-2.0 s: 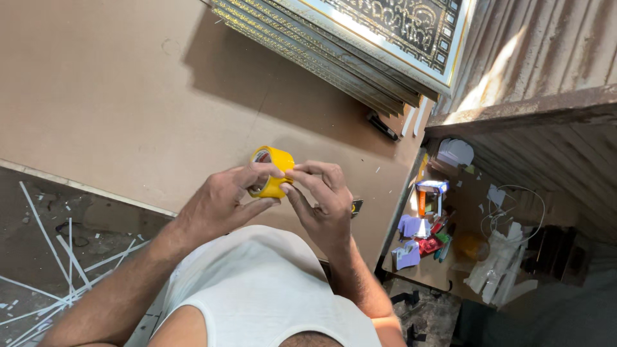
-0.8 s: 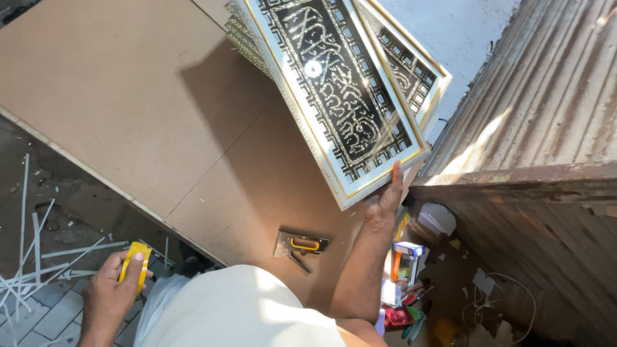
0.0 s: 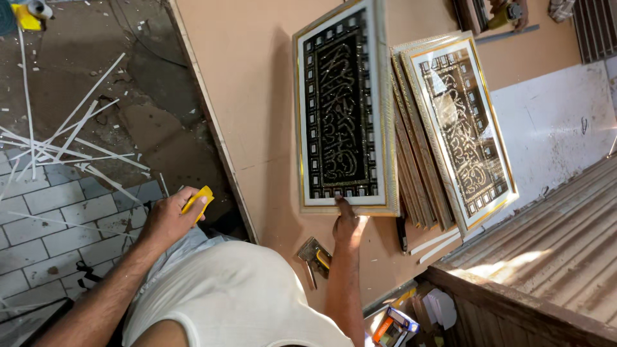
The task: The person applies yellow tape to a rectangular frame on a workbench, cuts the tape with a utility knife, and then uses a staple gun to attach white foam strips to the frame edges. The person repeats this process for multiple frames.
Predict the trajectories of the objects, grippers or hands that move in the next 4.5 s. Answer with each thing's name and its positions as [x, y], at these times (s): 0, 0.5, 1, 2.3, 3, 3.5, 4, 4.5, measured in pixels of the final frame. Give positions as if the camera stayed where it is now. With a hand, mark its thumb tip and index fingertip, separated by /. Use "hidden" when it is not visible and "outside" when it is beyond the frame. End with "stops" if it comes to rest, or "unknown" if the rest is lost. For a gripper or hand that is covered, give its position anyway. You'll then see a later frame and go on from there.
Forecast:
yellow tape roll: [197, 204] [188, 200] [231, 194] [212, 216] [213, 215] [210, 216] [187, 228] [190, 228]
gold-edged calligraphy picture frame: [342, 111] [247, 118] [237, 108] stops
left hand: [204, 200]/[202, 198] [195, 194]/[194, 193] [239, 190]/[239, 193] [230, 208]/[225, 211] [227, 205]/[223, 207] [223, 208]/[219, 209] [211, 209]/[205, 211] [215, 209]/[206, 210]
right hand: [340, 200]/[345, 198] [275, 197]/[259, 178] [259, 185]/[259, 172] [310, 176]/[311, 176] [308, 175]/[313, 172] [229, 236]/[234, 201] [324, 238]/[341, 236] [389, 218]/[405, 226]

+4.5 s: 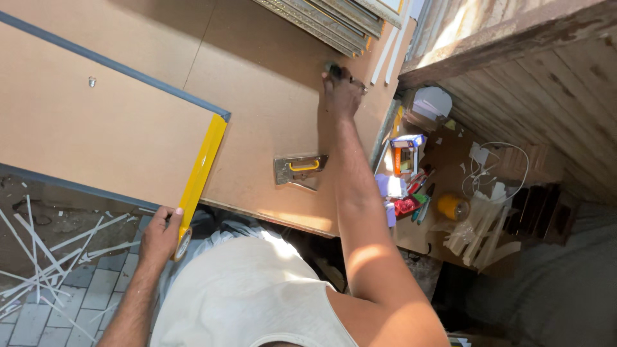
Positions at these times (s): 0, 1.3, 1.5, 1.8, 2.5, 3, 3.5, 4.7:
yellow tape roll: [179, 241] [162, 220] [161, 221] [139, 232] [128, 189] [139, 194] [146, 195] [130, 187]
black utility knife: [342, 76] [202, 202] [230, 207] [165, 127] [131, 82] stops
left hand: [179, 211]/[177, 216] [157, 208]/[159, 207] [154, 208]/[157, 206] [146, 220]/[131, 217] [176, 188]/[143, 178] [173, 197]/[155, 189] [177, 198]/[162, 187] [141, 191]/[135, 172]
right hand: [323, 68]/[344, 60] [184, 226]/[158, 210] [203, 233]/[189, 219] [134, 166]/[119, 140] [183, 162]/[158, 165] [197, 132]/[178, 122] [211, 122]/[187, 119] [187, 175]/[190, 172]

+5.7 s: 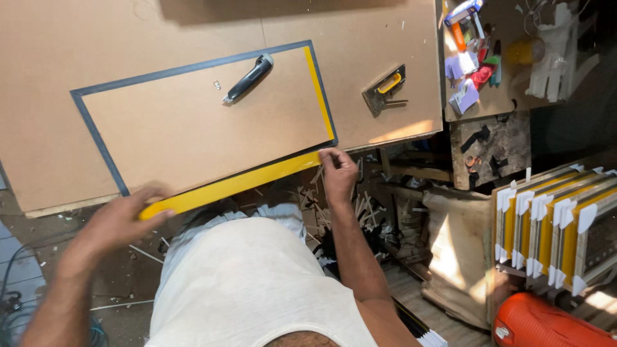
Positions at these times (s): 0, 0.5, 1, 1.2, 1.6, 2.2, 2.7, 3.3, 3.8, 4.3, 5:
yellow tape roll: [148, 212] [119, 224] [117, 219] [118, 219] [120, 214] [120, 213] [121, 213] [147, 205] [152, 202] [154, 205] [127, 210]
black utility knife: [249, 79] [249, 79] [249, 79] [249, 79] [249, 79] [249, 79] [249, 79] [249, 79] [218, 128] [188, 195] [187, 118]
left hand: [173, 215]/[166, 199] [141, 212]/[135, 215] [141, 205]/[136, 210] [141, 203]/[137, 208] [140, 203]/[134, 206] [141, 202]/[133, 201] [141, 202]/[134, 202] [159, 197]/[152, 194] [165, 195]/[158, 196] [156, 195]/[158, 193] [138, 209]/[134, 201]
right hand: [321, 152]/[322, 152] [335, 131]/[337, 131] [332, 131]/[335, 133] [332, 131]/[335, 132] [330, 129]/[333, 129] [282, 141]/[281, 135] [187, 225]/[174, 189] [283, 101]/[282, 71] [204, 143]/[203, 126] [178, 217]/[169, 190] [174, 150]/[160, 128]

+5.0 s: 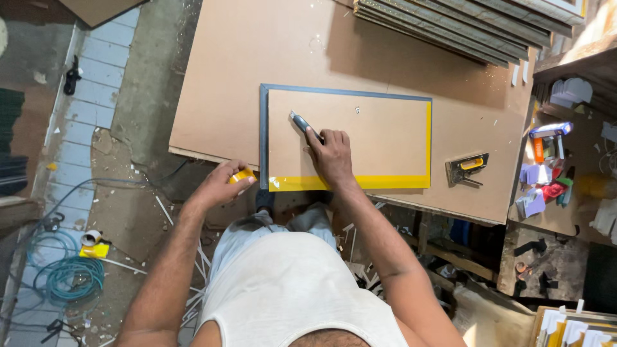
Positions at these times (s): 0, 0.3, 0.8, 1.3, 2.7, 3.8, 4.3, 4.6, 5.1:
yellow tape roll: [242, 178] [260, 172] [269, 161] [276, 166] [237, 171] [322, 105] [310, 80] stops
left hand: [252, 181]/[248, 174] [271, 179]/[262, 159] [287, 187]/[286, 166] [289, 185]/[288, 176] [254, 179]/[244, 162] [334, 112]/[326, 100] [312, 80]/[307, 77] stops
right hand: [304, 147]/[305, 127] [294, 182]/[282, 170] [327, 182]/[322, 169] [432, 178]/[432, 165] [442, 179]/[452, 174] [442, 118]/[442, 122] [446, 89]/[448, 90] [443, 90]/[446, 91] [365, 101]/[386, 75]

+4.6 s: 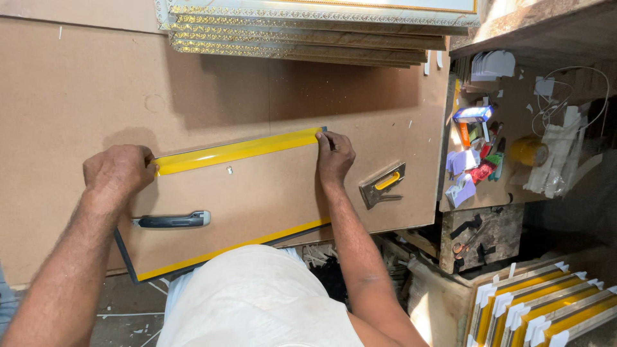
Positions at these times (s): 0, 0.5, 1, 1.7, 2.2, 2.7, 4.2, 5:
yellow tape roll: [151, 167] [154, 167] [145, 170] [67, 181] [69, 181] [70, 180] [3, 185] [78, 190]
black utility knife: [174, 221] [174, 221] [174, 221] [174, 221] [174, 221] [174, 221] [113, 224] [147, 219]
left hand: [151, 167]/[149, 162] [146, 170]/[147, 165] [148, 177]/[141, 168] [71, 188]/[75, 176] [70, 191]/[76, 179] [76, 190]/[73, 183] [61, 190]/[51, 182] [119, 195]/[95, 183]
right hand: [320, 135]/[324, 134] [223, 180]/[240, 144] [257, 158]/[300, 130] [254, 155]/[293, 131] [254, 152]/[293, 131] [29, 242]/[80, 177] [95, 242]/[106, 228] [166, 194]/[163, 180]

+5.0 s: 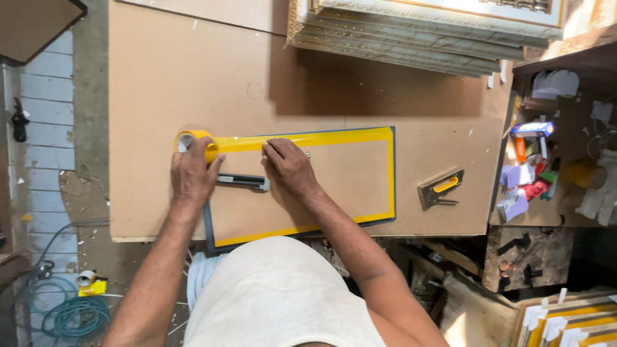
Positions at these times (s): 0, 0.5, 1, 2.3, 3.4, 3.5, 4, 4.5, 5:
yellow tape roll: [196, 147] [196, 146] [201, 145] [193, 244] [217, 250] [217, 247] [211, 245] [209, 239] [212, 246]
black utility knife: [240, 181] [240, 181] [240, 181] [240, 181] [240, 181] [240, 181] [240, 181] [240, 181] [235, 213]
left hand: [224, 157]/[210, 142] [229, 155]/[210, 138] [235, 153]/[209, 131] [201, 240]/[191, 229] [226, 245]/[217, 243] [223, 240]/[216, 239] [214, 238]/[213, 237] [217, 230]/[216, 232] [215, 234]/[211, 235]
right hand: [265, 159]/[266, 146] [386, 134]/[390, 132] [242, 143]/[242, 139] [236, 215]/[229, 199] [199, 149]/[205, 145] [198, 146]/[204, 143] [193, 146]/[202, 144] [206, 234]/[187, 196] [240, 219]/[240, 204]

